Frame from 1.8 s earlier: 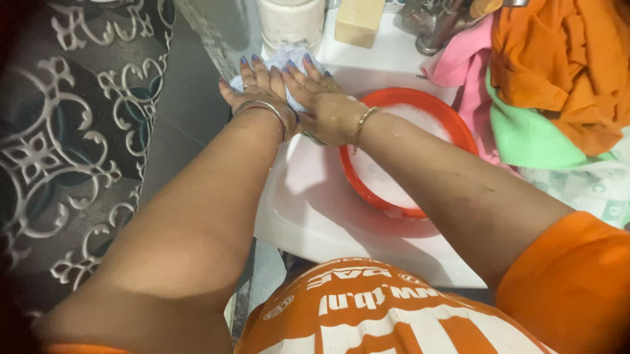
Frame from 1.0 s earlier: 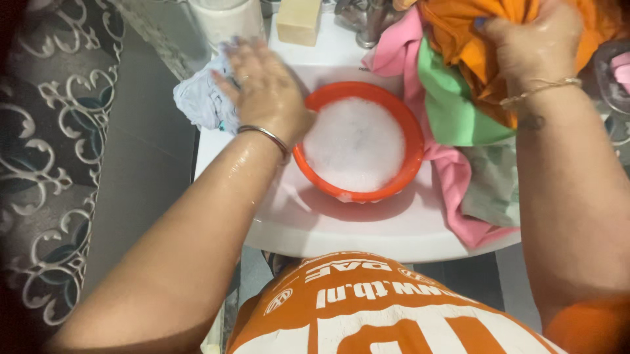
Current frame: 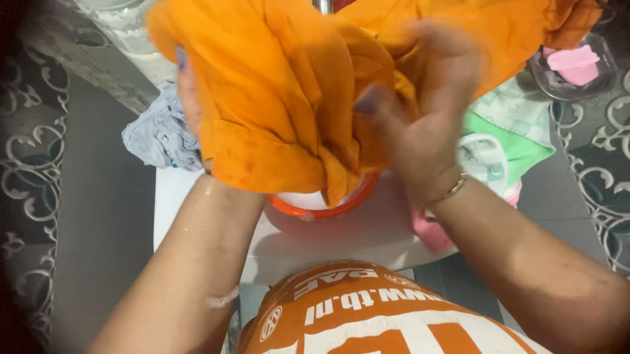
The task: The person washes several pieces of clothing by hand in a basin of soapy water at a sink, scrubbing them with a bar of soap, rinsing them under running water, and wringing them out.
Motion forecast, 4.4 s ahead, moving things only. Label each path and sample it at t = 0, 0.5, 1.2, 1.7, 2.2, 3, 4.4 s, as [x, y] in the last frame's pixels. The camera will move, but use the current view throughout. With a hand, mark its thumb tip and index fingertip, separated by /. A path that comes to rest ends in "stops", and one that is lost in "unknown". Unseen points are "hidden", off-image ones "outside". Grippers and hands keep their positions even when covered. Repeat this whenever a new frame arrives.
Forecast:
orange garment: [315, 88] [314, 85] [307, 165] [319, 151] [317, 136] [326, 146] [328, 139]
left hand: [255, 69]/[301, 47] [200, 57]/[265, 22] [312, 196]/[294, 131] [307, 176]/[294, 138] [319, 154]/[310, 126] [319, 136]/[306, 124] [284, 56]/[292, 8]

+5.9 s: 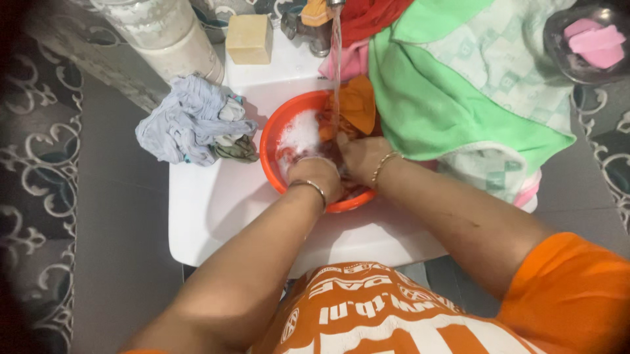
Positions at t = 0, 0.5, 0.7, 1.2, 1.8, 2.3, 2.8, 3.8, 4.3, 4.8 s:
orange garment: [340, 133] [327, 148] [320, 130] [324, 147] [317, 168] [314, 172] [346, 101] [319, 168] [317, 165] [312, 156]
left hand: [336, 181]/[325, 175] [326, 86]/[325, 101] [318, 49]/[312, 65] [337, 196]/[313, 124] [325, 195]/[322, 158] [349, 164]/[318, 106] [311, 126]/[297, 107] [317, 204]/[302, 166] [300, 191]/[297, 186] [320, 198]/[311, 164]
right hand: [344, 162]/[342, 135] [353, 135]/[342, 111] [363, 92]/[344, 89] [336, 179]/[326, 122] [328, 168]/[326, 145] [324, 124]/[324, 119] unknown

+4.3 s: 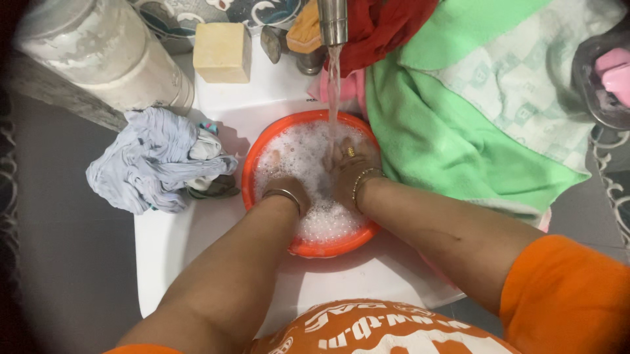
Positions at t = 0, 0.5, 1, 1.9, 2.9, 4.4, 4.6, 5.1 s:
orange garment: [317, 177] [312, 168] [323, 166] [328, 177] [320, 176] [307, 187] [307, 188] [307, 193]
beige soap bar: [222, 52] [222, 52] [222, 52] [222, 52] [222, 52] [207, 50] [220, 65] [265, 121]
left hand: [300, 203]/[297, 198] [320, 210]/[310, 176] [327, 193]/[312, 143] [323, 205]/[316, 178] [323, 178]/[321, 157] [237, 70]/[223, 27] [258, 87]/[239, 37] [291, 142]/[272, 97]
right hand: [348, 199]/[327, 171] [333, 180]/[326, 157] [328, 124]/[329, 121] [333, 183]/[325, 165] [338, 195]/[333, 179] [340, 199]/[342, 183] [340, 199]/[343, 184] [331, 195]/[335, 181]

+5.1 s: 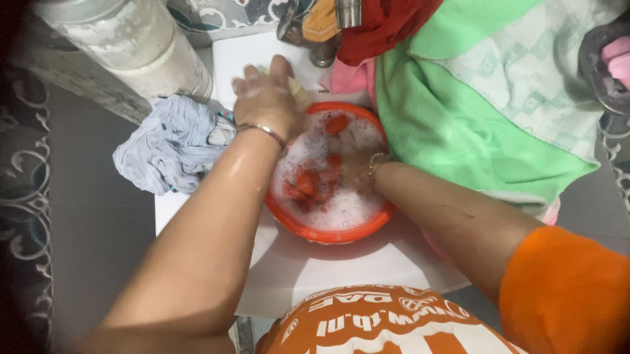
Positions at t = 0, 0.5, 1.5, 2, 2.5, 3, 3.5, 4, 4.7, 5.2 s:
orange garment: [317, 177] [319, 175] [325, 171] [336, 145] [342, 144] [340, 145] [338, 178] [324, 153] [337, 181] [333, 179]
beige soap bar: [283, 88] [360, 139] [369, 122] [344, 181] [338, 181] [335, 177] [377, 139] [375, 134] [342, 138] [345, 144]
left hand: [305, 118]/[288, 74] [319, 127]/[308, 125] [328, 109]/[323, 124] [339, 223]/[308, 163] [319, 210]/[316, 189] [315, 209]/[313, 192] [344, 141]/[335, 142] [336, 101]/[327, 83] [330, 211]/[324, 166] [322, 205]/[318, 179]
right hand: [341, 178]/[344, 166] [383, 110]/[354, 116] [358, 134]/[350, 97] [322, 189]/[325, 169] [318, 192]/[318, 173] [315, 188]/[320, 168] [388, 99]/[366, 109] [377, 97]/[363, 109] [324, 157]/[323, 134] [329, 177]/[322, 154]

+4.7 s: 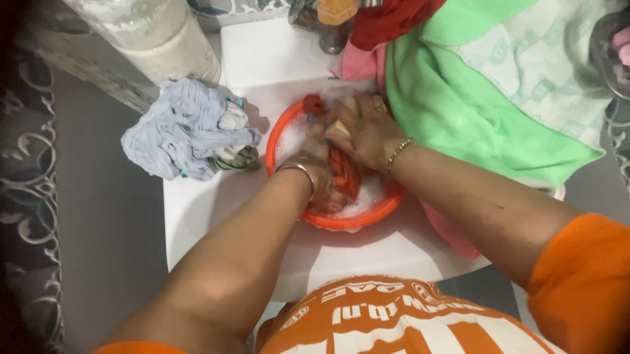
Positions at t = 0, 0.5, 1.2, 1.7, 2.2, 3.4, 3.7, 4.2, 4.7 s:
orange garment: [341, 167] [336, 164] [327, 154] [327, 140] [315, 103] [356, 130] [357, 144] [358, 138] [344, 161]
beige soap bar: [346, 122] [350, 128] [369, 150] [392, 122] [392, 114] [336, 181] [344, 151] [342, 161] [388, 140]
left hand: [333, 199]/[327, 151] [324, 191]/[320, 165] [326, 105]/[305, 112] [304, 70]/[308, 75] [224, 11]/[216, 6] [274, 117]/[341, 119] [279, 116]/[342, 119] [287, 119]/[326, 128] [343, 139]/[331, 141]
right hand: [328, 142]/[327, 118] [333, 163]/[326, 139] [378, 111]/[356, 126] [381, 115]/[372, 80] [380, 126]/[361, 79] [317, 187]/[324, 168] [321, 156]/[333, 139] [318, 163]/[331, 147] [420, 101]/[383, 115]

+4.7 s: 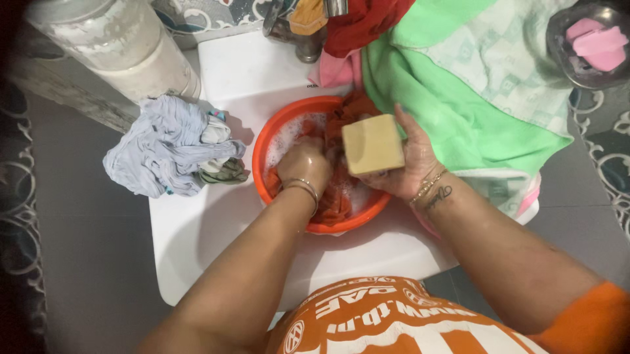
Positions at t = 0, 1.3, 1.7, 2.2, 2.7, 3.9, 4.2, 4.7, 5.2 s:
orange garment: [333, 167] [339, 138] [337, 142] [312, 151] [330, 139] [323, 194] [323, 183] [339, 168] [337, 164]
beige soap bar: [373, 146] [297, 186] [304, 148] [341, 154] [311, 167] [310, 144] [247, 75] [228, 50] [228, 50]
left hand: [330, 146]/[319, 148] [268, 121]/[315, 115] [276, 121]/[315, 122] [300, 128]/[306, 127] [271, 122]/[302, 116] [263, 124]/[318, 125] [285, 124]/[323, 126] [273, 127]/[316, 134] [265, 121]/[302, 131]
right hand: [401, 106]/[366, 121] [282, 192]/[288, 165] [279, 166]/[287, 137] [352, 134]/[336, 132] [302, 175]/[305, 159] [291, 143]/[295, 125] [259, 108]/[230, 53] [297, 172]/[302, 138] [295, 163]/[298, 132]

